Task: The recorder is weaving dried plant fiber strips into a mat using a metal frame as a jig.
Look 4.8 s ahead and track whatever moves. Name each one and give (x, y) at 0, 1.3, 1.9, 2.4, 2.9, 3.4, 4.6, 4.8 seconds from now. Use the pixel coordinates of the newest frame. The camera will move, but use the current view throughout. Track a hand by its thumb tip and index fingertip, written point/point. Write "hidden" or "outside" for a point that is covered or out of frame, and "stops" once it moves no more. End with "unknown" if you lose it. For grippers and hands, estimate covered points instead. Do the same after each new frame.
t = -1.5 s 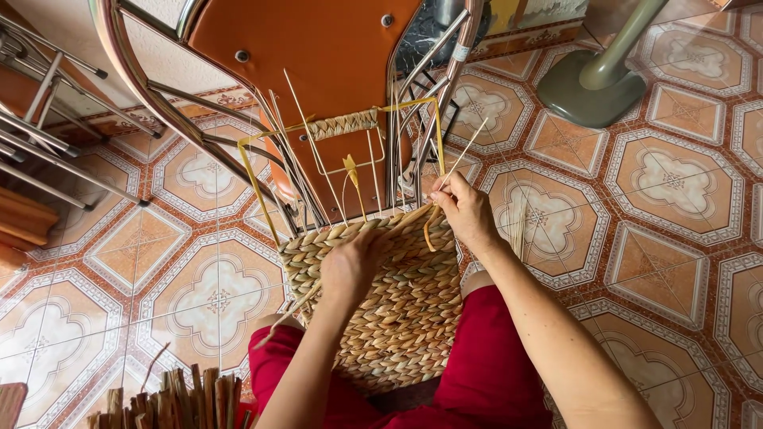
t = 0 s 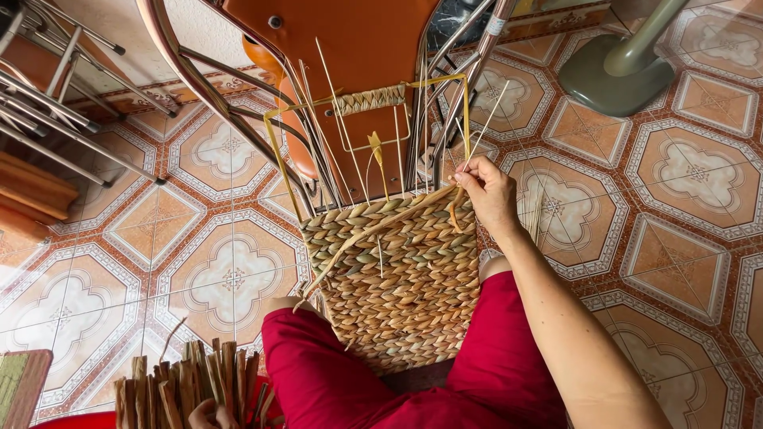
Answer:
woven fiber mat on metal frame: (391, 272) (403, 272) stops
long greenish dried fiber strip: hidden (312, 292) (329, 299) (300, 278) (290, 257) (290, 263) (266, 376) (264, 379)
short tan dried fiber strip: (355, 238) (374, 230) (373, 232) (362, 237) (362, 237) (361, 235) (342, 260) (343, 261)
left hand: (217, 407)/(211, 405) (457, 193)/(452, 179) (445, 189)/(442, 188) (448, 182)/(447, 181) (452, 186)/(436, 179) (434, 200)/(437, 187) (419, 187)/(406, 189) (410, 190)/(403, 192)
right hand: (459, 173)/(459, 173) (466, 179)/(465, 178) (468, 184)/(470, 181) (471, 193)/(475, 190) (463, 196)/(468, 194) (459, 168)/(458, 167) (441, 184)/(434, 181) (440, 176)/(440, 174)

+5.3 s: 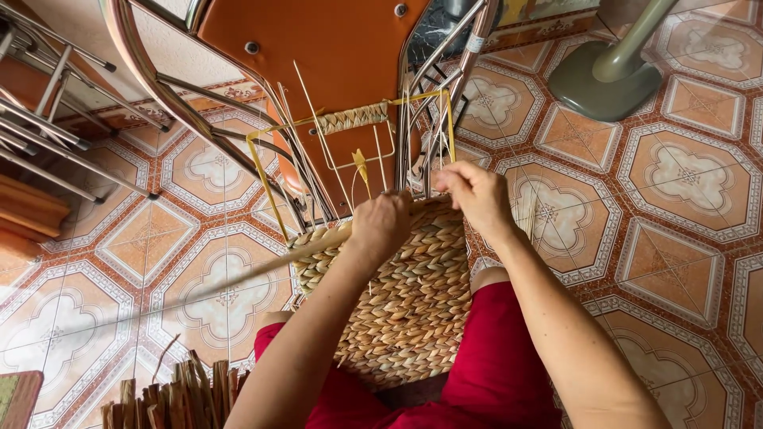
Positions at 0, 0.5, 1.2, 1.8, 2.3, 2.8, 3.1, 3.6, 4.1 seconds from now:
long greenish dried fiber strip: (256, 271) (230, 133) (409, 101) (253, 307) (253, 292) (233, 299) (238, 412) (262, 343) (283, 282)
short tan dried fiber strip: hidden hidden (370, 319) (394, 273) (370, 234) (347, 197) (344, 171) (392, 218) (387, 236)
left hand: (398, 206)/(397, 203) (413, 204)/(404, 196) (420, 202)/(415, 200) (384, 223)/(375, 213) (392, 212)/(384, 202) (414, 225)/(407, 213) (404, 195)/(400, 196) (387, 212)/(375, 183) (378, 234)/(368, 213)
right hand: (438, 184)/(433, 182) (422, 191)/(420, 192) (427, 185)/(424, 188) (414, 189)/(416, 186) (426, 188)/(420, 188) (411, 195)/(411, 198) (416, 191)/(414, 183) (407, 199)/(399, 204) (404, 197)/(406, 194)

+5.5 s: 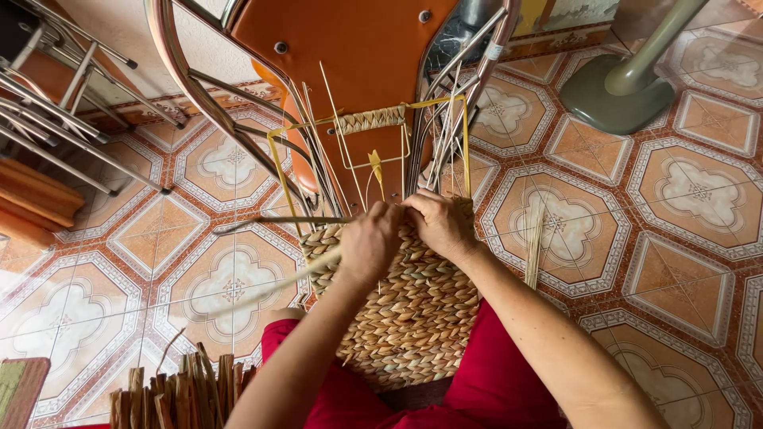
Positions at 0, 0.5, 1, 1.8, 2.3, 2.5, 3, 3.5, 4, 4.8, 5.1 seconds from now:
woven fiber mat on metal frame: (398, 288) (399, 285) (403, 288) (402, 283) (400, 285) (397, 286) (401, 288) (399, 283) (397, 282) (387, 269) (383, 267)
long greenish dried fiber strip: (280, 284) (240, 118) (304, 273) (267, 258) (276, 244) (295, 247) (338, 254) (376, 259) (367, 271) (348, 274) (346, 274)
short tan dried fiber strip: (304, 219) (307, 229) (296, 256) (278, 297) (362, 172) (354, 143) (406, 142) (322, 231) (325, 248) (329, 223) (328, 223)
left hand: (385, 220)/(387, 209) (399, 204)/(404, 190) (407, 230)/(409, 216) (367, 220)/(367, 214) (384, 226)/(377, 220) (390, 220)/(382, 223) (374, 191)/(376, 192) (359, 222)/(367, 216) (315, 245)/(325, 242) (313, 219)/(325, 226) (315, 224)/(322, 237)
right hand: (412, 203)/(408, 204) (416, 196)/(416, 195) (410, 204)/(403, 208) (421, 195)/(414, 193) (404, 197)/(403, 197) (400, 196)/(404, 186) (411, 211)/(397, 208) (404, 197)/(396, 187) (417, 217)/(410, 207) (393, 212)/(388, 185) (390, 216)/(385, 187)

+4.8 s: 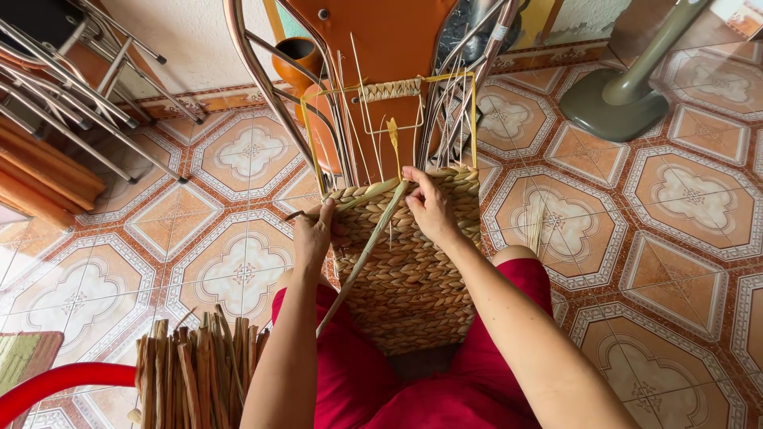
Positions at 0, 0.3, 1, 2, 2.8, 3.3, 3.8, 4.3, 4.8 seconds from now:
woven fiber mat on metal frame: (402, 256) (397, 254) (396, 260) (408, 278) (423, 282) (426, 277) (424, 277) (418, 281) (416, 283)
long greenish dried fiber strip: (361, 259) (359, 259) (358, 263) (399, 225) (454, 91) (307, 227) (279, 237) (265, 240) (263, 259)
short tan dried fiber strip: (343, 205) (341, 205) (337, 210) (307, 248) (358, 252) (390, 255) (287, 266) (339, 186) (351, 201)
left hand: (328, 200)/(339, 208) (328, 205)/(334, 219) (324, 211)/(332, 221) (405, 255)/(387, 208) (412, 214)/(404, 211) (378, 218)/(374, 207) (384, 228)/(372, 222) (376, 216)/(370, 199) (383, 223)/(378, 214)
right hand: (410, 196)/(408, 168) (406, 201)/(404, 170) (409, 199)/(404, 173) (417, 189)/(410, 178) (426, 204)/(424, 202) (411, 208)/(405, 201) (421, 191)/(414, 191) (387, 207)/(386, 203) (384, 205)/(383, 203)

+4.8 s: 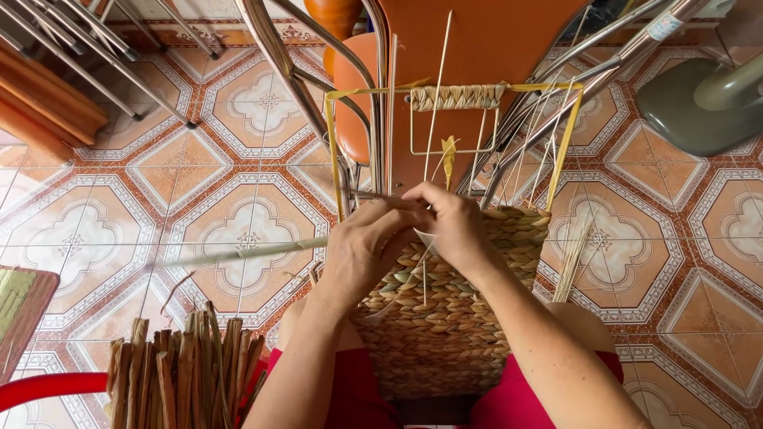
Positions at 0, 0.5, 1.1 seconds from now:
long greenish dried fiber strip: (274, 249) (272, 296) (246, 247)
short tan dried fiber strip: (376, 197) (358, 225) (377, 225)
left hand: (410, 226)/(406, 215) (357, 233)/(354, 219) (362, 229)/(357, 224)
right hand: (411, 204)/(409, 202) (407, 203)/(413, 200) (391, 232)/(383, 209)

